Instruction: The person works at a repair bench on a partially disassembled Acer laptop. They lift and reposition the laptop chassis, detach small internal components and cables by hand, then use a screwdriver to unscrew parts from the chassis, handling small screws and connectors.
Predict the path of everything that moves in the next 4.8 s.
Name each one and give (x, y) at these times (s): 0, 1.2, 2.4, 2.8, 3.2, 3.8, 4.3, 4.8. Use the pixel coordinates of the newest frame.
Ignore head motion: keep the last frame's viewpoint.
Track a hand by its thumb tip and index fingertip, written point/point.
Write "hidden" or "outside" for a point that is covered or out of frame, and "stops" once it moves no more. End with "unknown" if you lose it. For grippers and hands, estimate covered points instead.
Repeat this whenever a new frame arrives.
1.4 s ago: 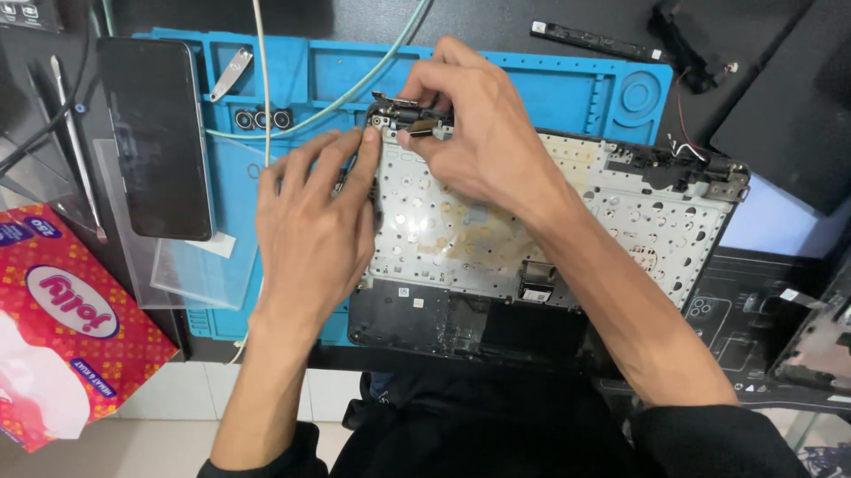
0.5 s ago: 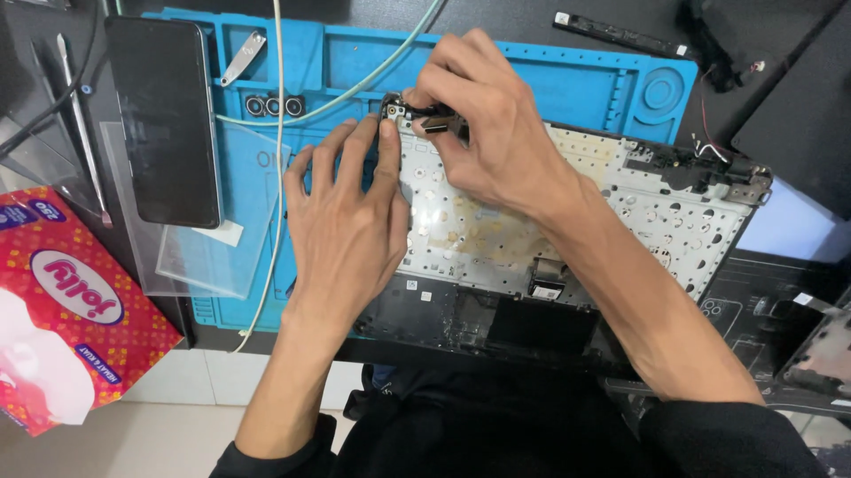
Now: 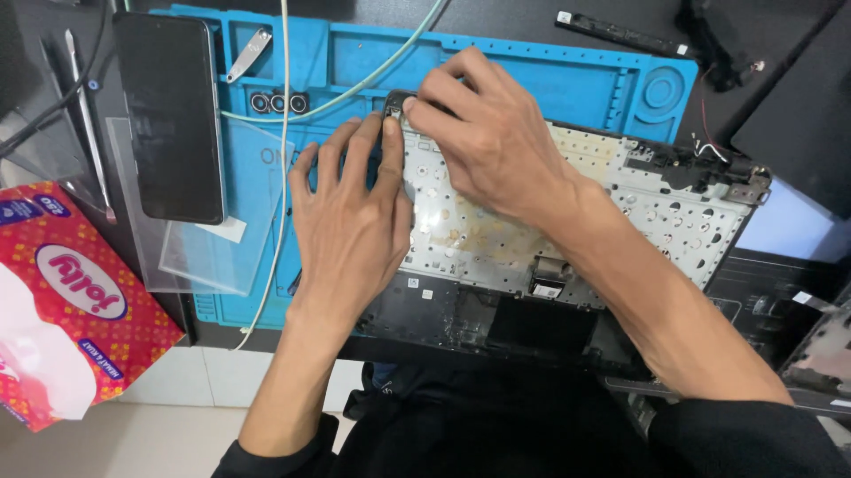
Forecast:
left hand: (400, 191)/(391, 123) (405, 105)/(374, 110) (396, 112)/(371, 104) (400, 112)/(374, 99) (405, 116)/(374, 122) (399, 109)/(371, 110) (400, 106)/(374, 97) (395, 114)/(377, 95)
right hand: (432, 127)/(420, 116) (446, 175)/(426, 123) (459, 172)/(435, 128) (456, 180)/(439, 125) (730, 175)/(778, 138) (735, 176)/(785, 162) (726, 176)/(792, 152) (723, 176)/(787, 151)

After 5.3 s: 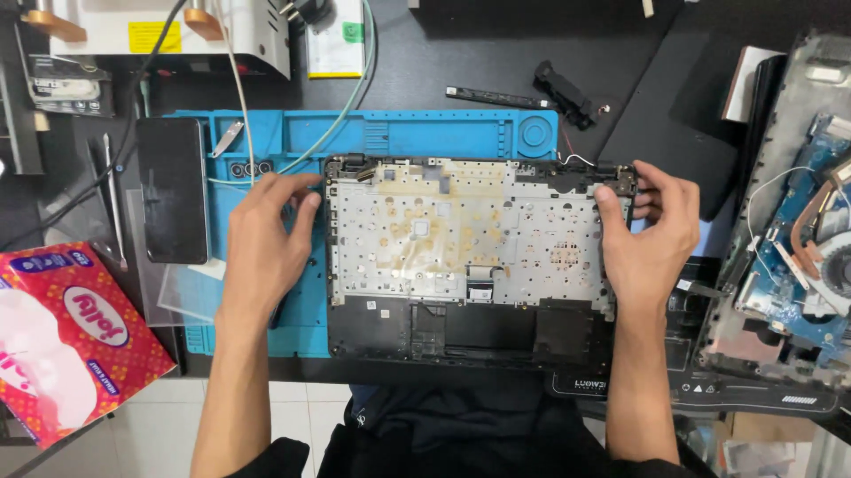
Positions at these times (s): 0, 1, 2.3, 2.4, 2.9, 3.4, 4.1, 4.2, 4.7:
black-handled screwdriver: hidden hidden (410, 306) (412, 307) (391, 315) (378, 323) (369, 329) (365, 330) (248, 266)
left hand: (316, 199)/(316, 178) (334, 222)/(324, 182) (388, 319)/(387, 305) (390, 318)/(389, 304) (379, 319)/(380, 309) (366, 327)/(364, 316) (359, 338)/(354, 319) (357, 340)/(351, 320) (240, 283)/(238, 258)
right hand: (600, 193)/(638, 169) (594, 195)/(621, 171) (477, 295)/(469, 279) (476, 297)/(469, 281) (487, 281)/(481, 271) (483, 286)/(486, 272) (470, 295)/(472, 284) (467, 297)/(467, 286) (423, 289)/(430, 234)

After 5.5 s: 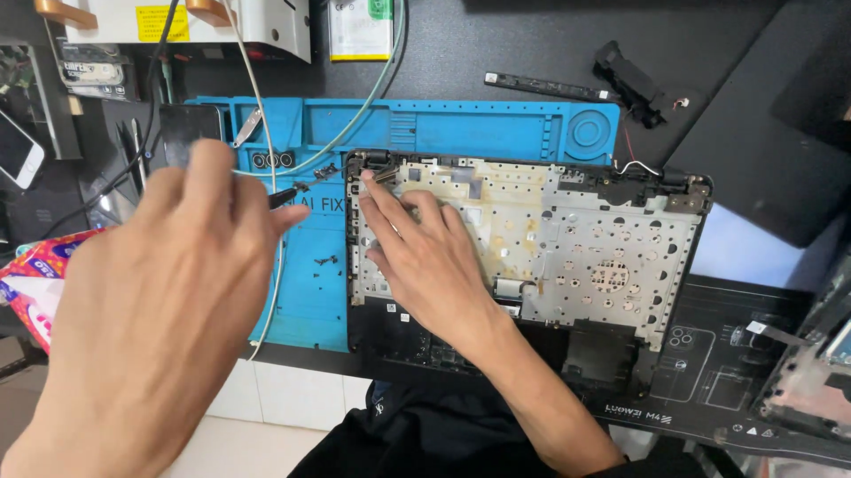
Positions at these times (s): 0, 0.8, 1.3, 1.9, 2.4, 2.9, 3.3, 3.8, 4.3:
black-handled screwdriver: (283, 198) (241, 297) (206, 320) (213, 325) (230, 329) (242, 326) (260, 321) (278, 312) (293, 309)
left hand: (275, 232)/(222, 227) (218, 317)/(194, 310) (188, 339)/(165, 334) (200, 342)/(182, 333) (213, 345)/(195, 338) (226, 340)/(212, 332) (238, 336)/(224, 329) (249, 324)/(246, 308) (263, 319)/(257, 300)
right hand: (374, 259)/(367, 198) (351, 265)/(348, 230) (351, 269)/(326, 249) (362, 285)/(346, 257) (347, 282)/(344, 267) (370, 281)/(349, 256) (389, 294)/(382, 280) (424, 288)/(421, 274) (429, 288)/(426, 274)

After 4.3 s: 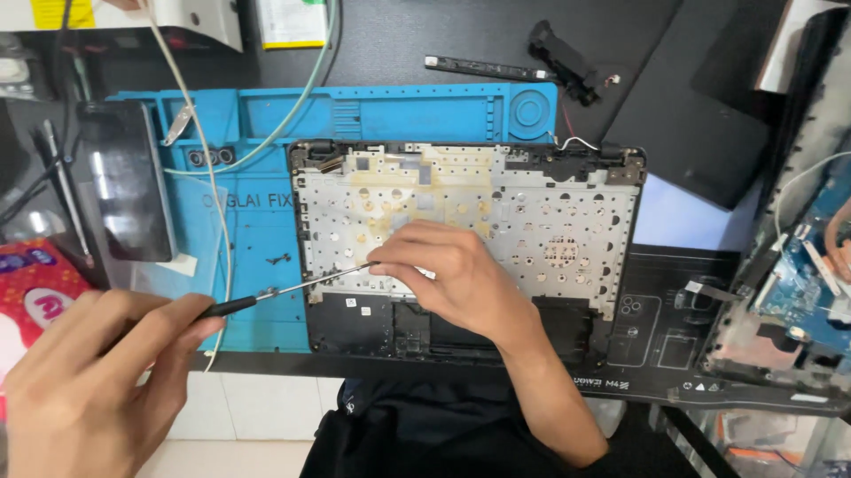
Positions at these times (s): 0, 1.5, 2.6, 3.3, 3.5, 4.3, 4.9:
black-handled screwdriver: (235, 305) (217, 221) (269, 209) (238, 213) (269, 197) (203, 196) (218, 197)
left hand: (203, 319)/(194, 298) (210, 240)/(159, 254) (255, 259)/(211, 232) (213, 257)/(227, 213) (212, 251)/(202, 227) (184, 227)/(149, 216) (149, 253)/(164, 212)
right hand: (380, 273)/(375, 259) (339, 208)/(322, 136) (347, 204)/(347, 120) (347, 203)/(347, 120) (347, 203)/(341, 121) (339, 209)/(316, 135) (339, 208)/(318, 139)

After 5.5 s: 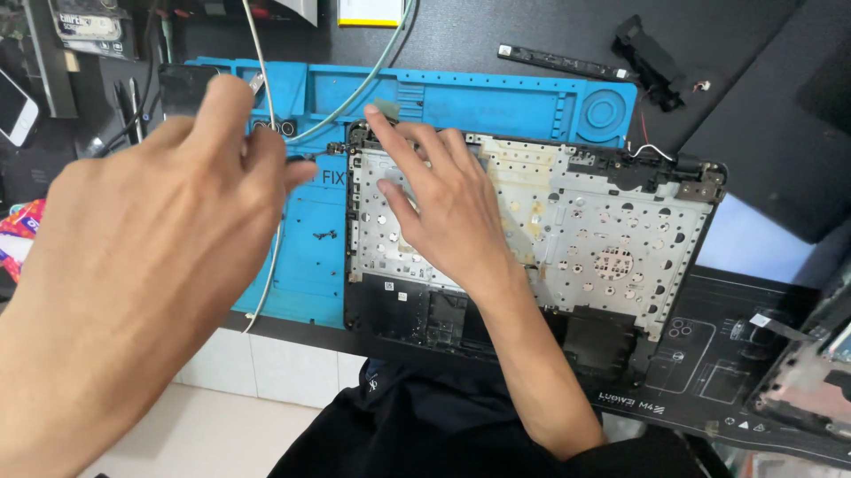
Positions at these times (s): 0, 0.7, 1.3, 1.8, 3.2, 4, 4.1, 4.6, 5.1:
black-handled screwdriver: (293, 159) (302, 162) (293, 156) (256, 249) (249, 247) (259, 239) (269, 221) (272, 149) (307, 147)
left hand: (264, 198)/(233, 168) (262, 193)/(237, 174) (240, 192)/(215, 178) (216, 266)/(198, 253) (218, 260)/(172, 276) (232, 262)/(211, 227) (246, 246)/(214, 227) (234, 168)/(218, 176) (244, 177)/(245, 174)
right hand: (381, 188)/(371, 108) (382, 188)/(373, 111) (382, 187)/(373, 109) (376, 254)/(375, 213) (479, 221)/(479, 207) (449, 214)/(447, 195) (432, 212)/(437, 156) (413, 195)/(400, 145) (417, 196)/(395, 151)

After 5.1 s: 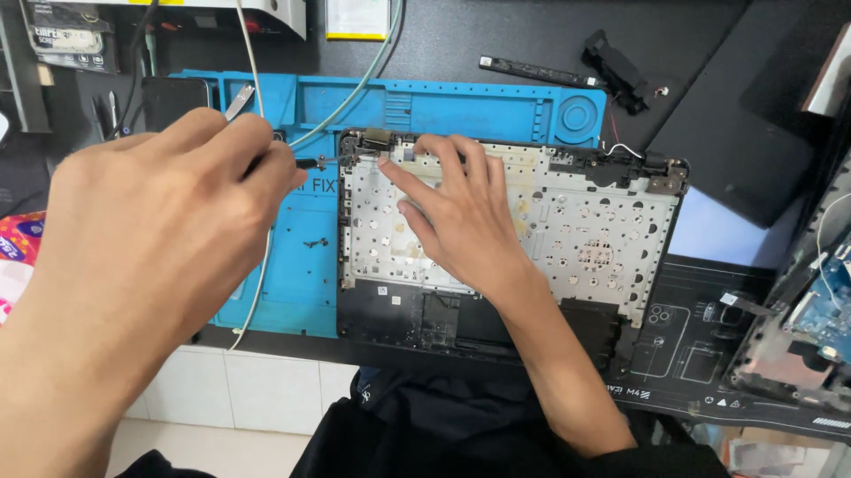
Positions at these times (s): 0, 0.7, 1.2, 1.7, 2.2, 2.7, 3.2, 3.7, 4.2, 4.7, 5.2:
black-handled screwdriver: (304, 163) (279, 152) (284, 152) (295, 183) (305, 203) (304, 209) (301, 211) (295, 205) (282, 176) (316, 176) (335, 177)
left hand: (245, 193)/(246, 189) (258, 179)/(229, 172) (257, 179)/(235, 167) (269, 204)/(233, 207) (277, 227)/(240, 229) (276, 238)/(228, 242) (276, 233)/(223, 243) (266, 224)/(234, 221) (266, 196)/(215, 217) (302, 219)/(264, 181) (269, 215)/(276, 188)
right hand: (405, 208)/(383, 166) (408, 211)/(385, 166) (407, 211)/(384, 167) (402, 209)/(393, 163) (406, 209)/(410, 194) (405, 213)/(408, 193) (405, 212)/(410, 195) (411, 209)/(414, 190) (405, 222)/(404, 166) (407, 227)/(398, 184) (407, 223)/(397, 184)

